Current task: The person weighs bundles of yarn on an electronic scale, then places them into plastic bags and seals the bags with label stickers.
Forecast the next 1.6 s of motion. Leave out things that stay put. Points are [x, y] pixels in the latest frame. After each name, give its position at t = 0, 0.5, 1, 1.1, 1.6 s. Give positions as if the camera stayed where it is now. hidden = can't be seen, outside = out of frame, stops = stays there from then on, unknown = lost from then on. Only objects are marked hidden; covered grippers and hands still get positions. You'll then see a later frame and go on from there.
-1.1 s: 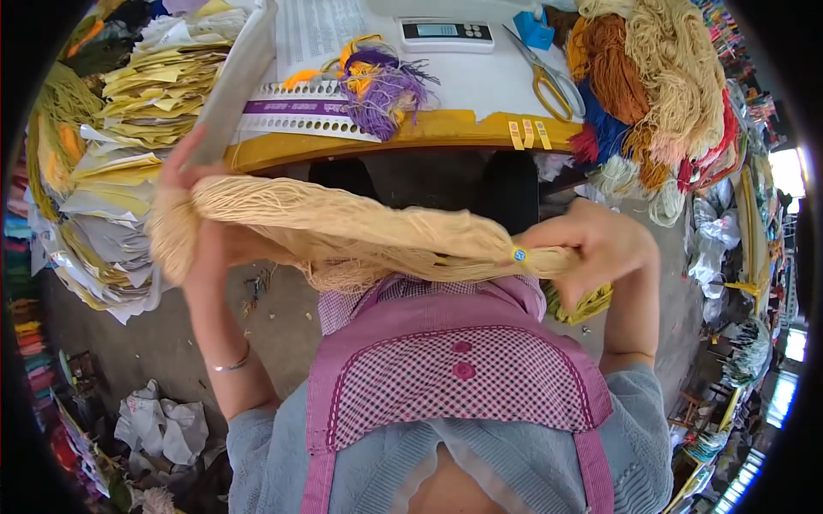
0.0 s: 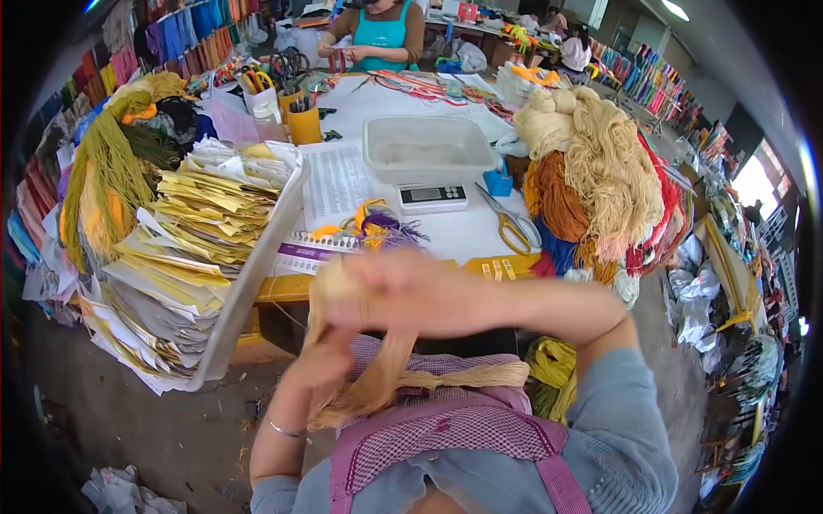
loose beige yarn bundle: [354, 321] [407, 148] [432, 78] [427, 109] [438, 143]

